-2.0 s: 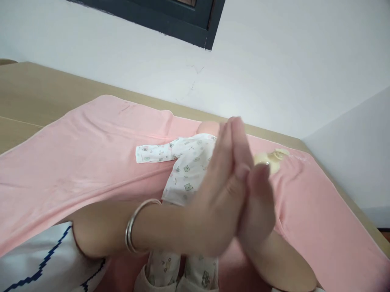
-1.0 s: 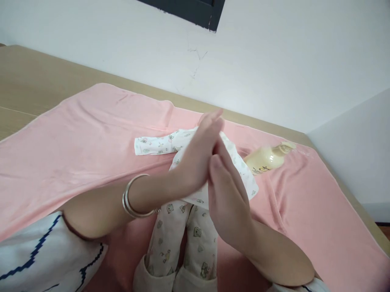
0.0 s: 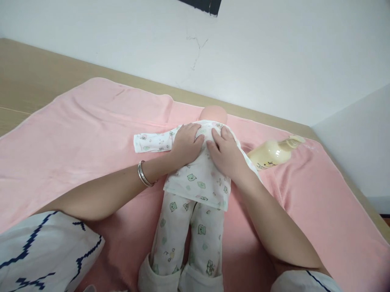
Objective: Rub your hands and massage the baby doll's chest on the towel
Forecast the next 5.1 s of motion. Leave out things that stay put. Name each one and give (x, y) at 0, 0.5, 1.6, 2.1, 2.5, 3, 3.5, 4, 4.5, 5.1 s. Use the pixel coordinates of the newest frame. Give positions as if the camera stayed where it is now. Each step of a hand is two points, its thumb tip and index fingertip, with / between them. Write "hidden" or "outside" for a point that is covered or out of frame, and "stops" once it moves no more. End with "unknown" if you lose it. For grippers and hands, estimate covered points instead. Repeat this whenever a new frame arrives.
left hand: (199, 134)/(202, 129) (202, 135)/(202, 131) (200, 137)/(200, 145) (205, 141)/(207, 149) (206, 138)/(202, 137) (205, 136)/(204, 133) (205, 136)/(204, 133) (204, 133)/(201, 140) (204, 144)/(208, 148) (203, 140)/(206, 145)
right hand: (207, 141)/(209, 130) (212, 137)/(214, 134) (209, 146)/(211, 139) (214, 140)/(221, 131) (216, 147)/(210, 152) (215, 135)/(213, 134) (214, 136)/(220, 130) (210, 146)/(217, 134) (213, 137)/(215, 134) (214, 136)/(215, 136)

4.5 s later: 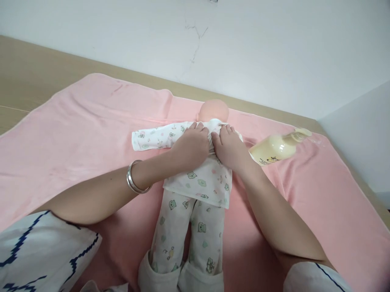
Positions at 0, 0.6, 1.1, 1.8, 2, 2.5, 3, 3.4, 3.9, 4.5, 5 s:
left hand: (204, 139)/(208, 143) (203, 135)/(206, 141) (201, 127)/(203, 132) (204, 132)/(207, 133) (201, 130)/(203, 132) (208, 134)/(209, 133) (203, 131)/(203, 134) (203, 130)/(202, 135) (203, 128)/(203, 122) stops
right hand: (214, 132)/(216, 129) (215, 131)/(216, 131) (211, 141)/(211, 138) (213, 132)/(215, 130) (213, 133)/(216, 129) (215, 129)/(213, 132) (212, 133)/(213, 137) (213, 137)/(212, 135) (213, 130)/(215, 124) (221, 132)/(219, 111) (218, 135)/(218, 113)

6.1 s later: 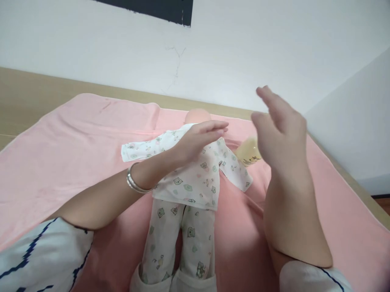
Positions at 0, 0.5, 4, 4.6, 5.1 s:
left hand: (222, 128)/(228, 122) (243, 102)/(267, 114) (221, 159)/(231, 111) unknown
right hand: (256, 117)/(253, 89) (255, 102)/(243, 125) unknown

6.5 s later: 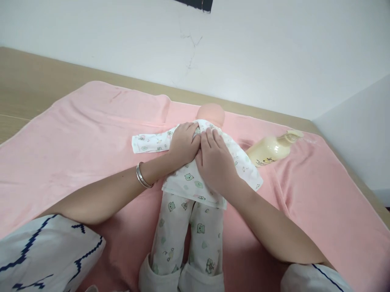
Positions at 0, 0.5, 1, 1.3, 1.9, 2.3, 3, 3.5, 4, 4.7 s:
left hand: (196, 132)/(200, 129) (200, 134)/(204, 136) (203, 139)/(207, 137) (197, 130)/(201, 133) (203, 138)/(203, 132) (199, 136)/(198, 141) (200, 134)/(200, 135) (201, 135)/(200, 132) (202, 134)/(199, 138) (200, 131)/(198, 135)
right hand: (200, 147)/(202, 131) (205, 143)/(208, 130) (210, 139)/(215, 127) (204, 141)/(209, 128) (211, 135)/(215, 124) (208, 143)/(208, 133) (208, 140)/(210, 130) (209, 136)/(213, 127) (207, 143)/(210, 134) (208, 142)/(208, 135)

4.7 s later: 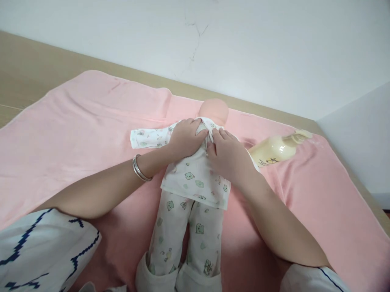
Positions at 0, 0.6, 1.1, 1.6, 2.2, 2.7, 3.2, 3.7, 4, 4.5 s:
left hand: (203, 128)/(200, 132) (204, 130)/(204, 131) (201, 127)/(200, 135) (202, 129)/(202, 136) (202, 128)/(203, 123) (198, 127)/(200, 122) (198, 128)/(201, 123) (198, 127)/(202, 124) (192, 126)/(199, 121) (292, 102)/(291, 114)
right hand: (210, 140)/(210, 132) (212, 130)/(215, 123) (207, 139)/(211, 129) (209, 137)/(213, 128) (212, 131)/(213, 127) (213, 133)/(209, 121) (214, 133)/(220, 110) (226, 128)/(232, 98) (216, 134)/(208, 124) (332, 93)/(322, 83)

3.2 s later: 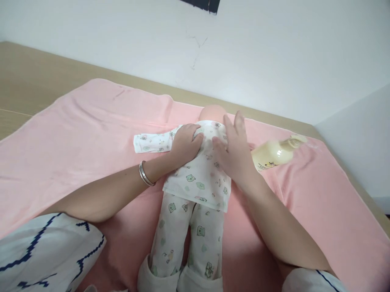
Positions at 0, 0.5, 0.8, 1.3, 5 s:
left hand: (199, 132)/(201, 128) (199, 132)/(203, 128) (193, 131)/(199, 126) (287, 109)/(287, 119) (292, 139)/(307, 77)
right hand: (214, 137)/(219, 116) (226, 133)/(231, 105) (216, 139)/(208, 129) (324, 100)/(315, 91) unknown

